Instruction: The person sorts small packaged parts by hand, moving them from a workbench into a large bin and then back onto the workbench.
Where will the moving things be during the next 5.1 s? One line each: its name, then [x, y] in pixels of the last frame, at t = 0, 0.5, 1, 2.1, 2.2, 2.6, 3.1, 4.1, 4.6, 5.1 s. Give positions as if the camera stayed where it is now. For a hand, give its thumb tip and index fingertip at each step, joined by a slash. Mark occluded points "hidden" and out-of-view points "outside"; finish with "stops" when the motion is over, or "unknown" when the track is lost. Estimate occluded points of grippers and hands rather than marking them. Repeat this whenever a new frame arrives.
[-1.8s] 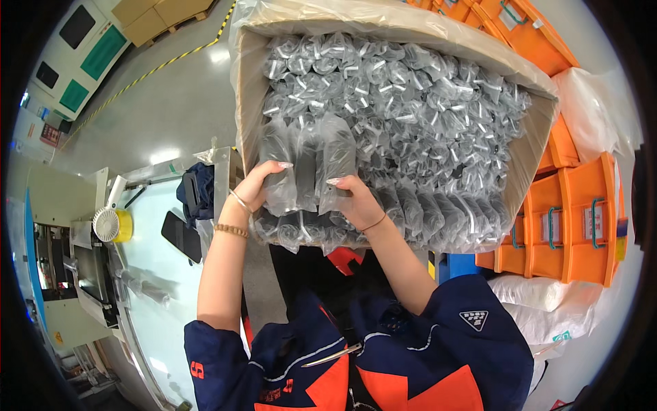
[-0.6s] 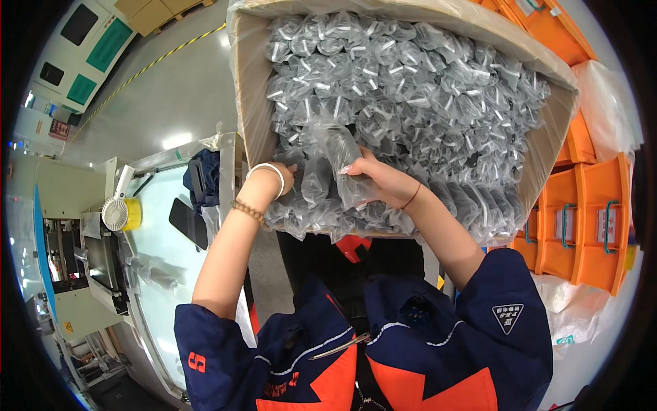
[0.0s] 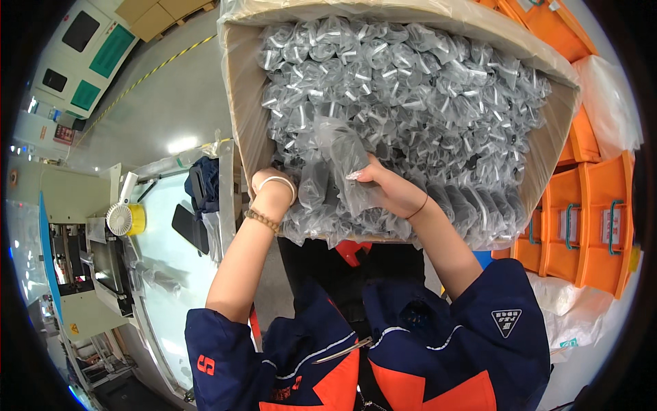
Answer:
bagged dark bottle: [291, 175] [301, 184] hidden hidden hidden hidden hidden hidden hidden hidden
bagged dark bottle: [347, 164] [376, 153] [279, 180] hidden hidden hidden hidden hidden hidden hidden
bagged dark bottle: hidden hidden hidden [218, 320] [218, 318] [209, 327] [209, 326] [210, 326] [210, 326] [209, 339]
bagged dark bottle: hidden hidden hidden [234, 270] [238, 294] [210, 321] [207, 321] [205, 321] [205, 321] [210, 330]
bagged dark bottle: hidden hidden hidden [185, 274] [185, 274] [180, 291] [192, 317] stops
bagged dark bottle: hidden hidden hidden hidden [115, 269] [115, 269] [145, 269] [194, 301] stops
bagged dark bottle: hidden hidden hidden hidden hidden hidden [120, 263] [176, 276] [178, 290] [186, 289]
bagged dark bottle: hidden hidden hidden hidden hidden hidden hidden [149, 256] [164, 246] [184, 272]
left hand: [289, 181]/[277, 185] [314, 177]/[293, 155] [208, 217]/[201, 204] [214, 321]/[192, 323] [214, 320]/[195, 317] [212, 317]/[189, 320] [205, 319]/[188, 322] [205, 320]/[191, 322] [204, 320]/[190, 322] [217, 332]/[194, 343]
right hand: [358, 173]/[347, 152] [384, 166]/[377, 139] [276, 198]/[299, 163] [237, 276]/[226, 268] [239, 299]/[230, 291] [181, 300]/[175, 293] [159, 258]/[147, 256] [190, 273]/[177, 255] [159, 247]/[164, 229] [201, 286]/[173, 260]

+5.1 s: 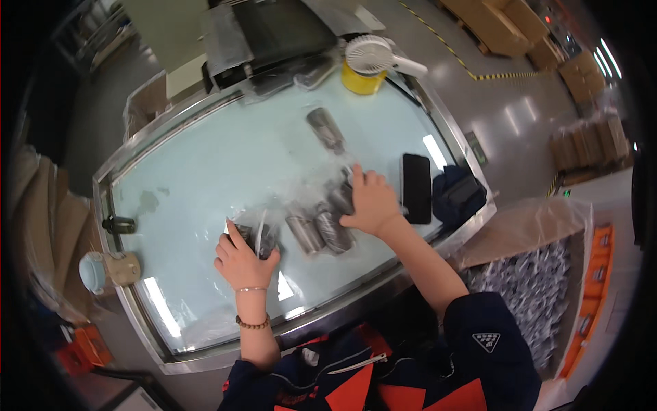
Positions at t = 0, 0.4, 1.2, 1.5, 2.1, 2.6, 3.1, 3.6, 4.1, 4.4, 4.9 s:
bagged dark bottle: [241, 236] [247, 240] [470, 273] [491, 308] [493, 300] [493, 300] hidden hidden hidden hidden hidden
bagged dark bottle: [267, 238] [272, 239] [485, 291] [499, 319] [498, 315] hidden hidden hidden hidden hidden hidden
bagged dark bottle: [305, 232] [300, 235] [496, 302] [502, 329] [491, 323] hidden hidden hidden hidden hidden hidden
bagged dark bottle: [333, 229] [323, 233] [502, 314] [504, 341] [491, 337] hidden hidden hidden hidden hidden hidden
bagged dark bottle: [341, 203] [334, 220] [508, 323] [507, 350] [490, 351] hidden hidden hidden hidden hidden hidden
bagged dark bottle: [351, 187] [339, 207] [521, 331] [520, 357] [505, 352] [490, 352] hidden hidden hidden hidden hidden
bagged dark bottle: [324, 128] [324, 128] [324, 128] [324, 128] [324, 128] [324, 128] [324, 128] [324, 128] [324, 128] [320, 174] [307, 216]
bagged dark bottle: hidden hidden hidden hidden hidden hidden hidden hidden [309, 99] [309, 99] [304, 124]
left hand: [274, 253]/[228, 222] [240, 237]/[250, 223] [469, 257]/[486, 269] [501, 296]/[508, 305] [499, 299]/[484, 292] [478, 342]/[492, 320] [481, 339]/[506, 322] [416, 277]/[411, 249] [332, 233]/[323, 212] [298, 234]/[299, 197] [313, 236]/[289, 220]
right hand: [341, 216]/[358, 164] [342, 221]/[336, 202] [515, 340]/[512, 321] [514, 362]/[514, 350] [507, 353]/[500, 346] [481, 357]/[494, 339] [482, 343]/[493, 335] [484, 331]/[499, 313] [499, 298]/[515, 276] [330, 196]/[329, 167] [311, 137]/[302, 130]

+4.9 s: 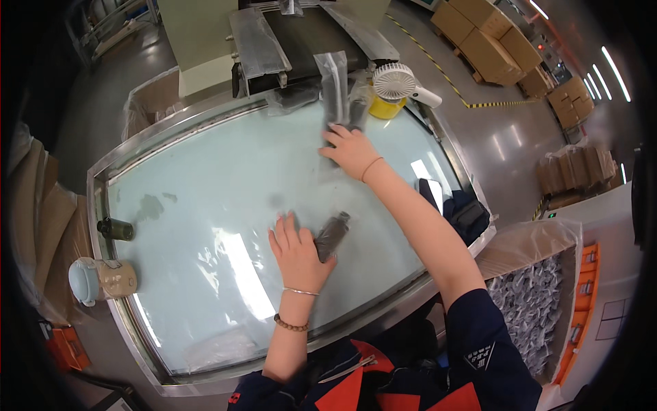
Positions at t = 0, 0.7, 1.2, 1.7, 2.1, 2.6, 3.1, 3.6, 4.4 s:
bagged dark bottle: [331, 236] [284, 223] [278, 225] [280, 223] [277, 224] [272, 226] [290, 237] [443, 250] [517, 330]
bagged dark bottle: [332, 144] [304, 227] [299, 225] [301, 224] [299, 228] [304, 232] [342, 243] [466, 277] [525, 351]
bagged dark bottle: [334, 87] [348, 149] [326, 222] [326, 222] [326, 222] [326, 222] [331, 236] [477, 292] [503, 346]
bagged dark bottle: [357, 111] [357, 111] [375, 132] [347, 210] [347, 210] [332, 205] [349, 232] [484, 298] [490, 370]
bagged dark bottle: hidden [318, 47] [318, 47] [344, 109] [376, 154] [350, 191] [359, 220] [483, 289] [505, 382]
left hand: [332, 257]/[310, 240] [319, 238]/[287, 213] [311, 230]/[273, 211] [315, 229]/[276, 209] [314, 231]/[275, 211] [292, 252]/[258, 210] [239, 240]/[261, 219] [403, 290]/[427, 281] [500, 352]/[503, 347]
right hand: [333, 157]/[324, 149] [339, 165]/[353, 137] [376, 146]/[389, 135] [353, 116]/[340, 105] [387, 183]/[371, 177] [335, 221]/[353, 173] [378, 234]/[368, 234] [513, 325]/[510, 297] [492, 365]/[492, 362]

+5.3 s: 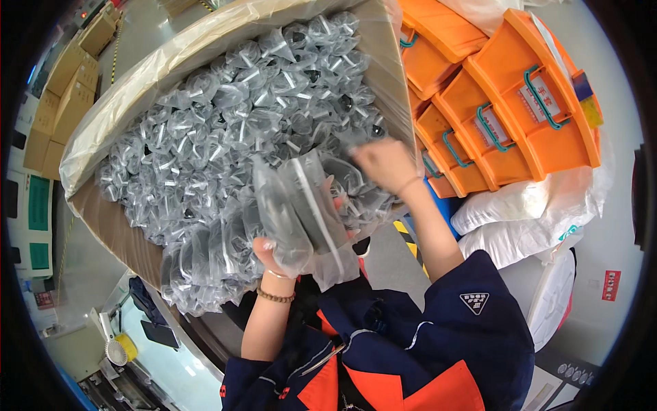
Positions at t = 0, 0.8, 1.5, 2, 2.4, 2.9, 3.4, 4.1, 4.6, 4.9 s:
bagged dark bottle: [282, 221] [308, 178] [329, 129] [386, 133] hidden hidden hidden hidden hidden hidden
bagged dark bottle: hidden hidden [155, 387] [155, 387] [155, 387] [175, 389] outside outside outside outside
bagged dark bottle: hidden hidden hidden hidden [134, 408] [134, 408] [165, 406] outside outside outside
bagged dark bottle: hidden hidden hidden hidden hidden hidden [129, 390] [142, 366] [197, 410] [196, 400]
left hand: [266, 241]/[308, 177] [314, 199]/[318, 146] [264, 215]/[302, 172] [196, 306]/[237, 258] [188, 378]/[205, 389] [208, 397]/[203, 401] [218, 394]/[222, 405] [206, 392]/[200, 398] [203, 403]/[202, 410] [203, 394]/[197, 401]
right hand: [357, 158]/[363, 159] [371, 155]/[369, 146] [368, 168]/[349, 134] [371, 139]/[379, 116] [303, 113]/[291, 82] [186, 370]/[174, 367] [173, 379]/[169, 379] [154, 372]/[144, 368] [185, 394]/[178, 397] [148, 373]/[135, 365]

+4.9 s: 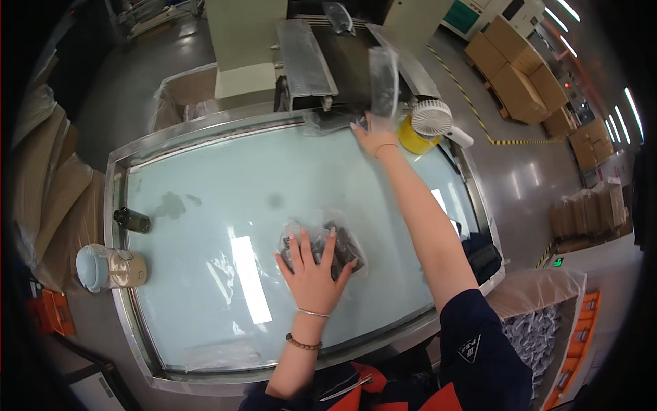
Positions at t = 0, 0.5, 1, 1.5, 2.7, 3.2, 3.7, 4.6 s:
bagged dark bottle: [295, 252] [290, 256] [264, 258] hidden hidden hidden hidden hidden
bagged dark bottle: [321, 252] [314, 254] [355, 286] hidden hidden hidden hidden hidden
bagged dark bottle: [345, 247] [335, 244] [332, 268] [506, 389] [486, 409] [486, 406] hidden hidden
bagged dark bottle: [364, 121] [358, 240] [359, 268] [504, 399] outside outside hidden hidden
left hand: [351, 265]/[331, 236] [343, 263]/[326, 237] [284, 270]/[245, 235] [379, 269]/[357, 222] [481, 409]/[489, 404] [485, 408]/[487, 401] outside outside/[494, 407]
right hand: [354, 125]/[370, 109] [372, 269]/[359, 253] [330, 300]/[337, 251] [490, 395]/[506, 392] [492, 410]/[484, 410] [493, 408]/outside outside outside

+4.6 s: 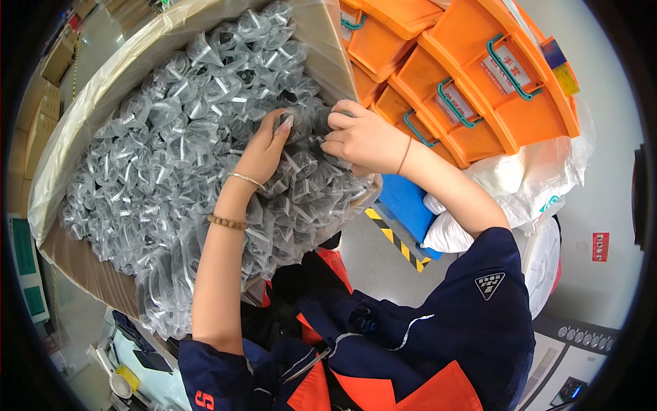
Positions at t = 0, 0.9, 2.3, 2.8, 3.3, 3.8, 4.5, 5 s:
left hand: [288, 122]/[287, 111] [331, 150]/[319, 116] [329, 143]/[316, 116] [327, 143]/[314, 116] [333, 149]/[319, 122] [305, 140]/[294, 115] [348, 164]/[326, 144] [321, 130]/[314, 114]
right hand: [355, 162]/[337, 151] [368, 177]/[347, 156] [362, 160]/[343, 160] [358, 174]/[341, 157] [357, 169]/[341, 155] [357, 123]/[343, 111] [347, 120]/[339, 114] [346, 118]/[341, 116]

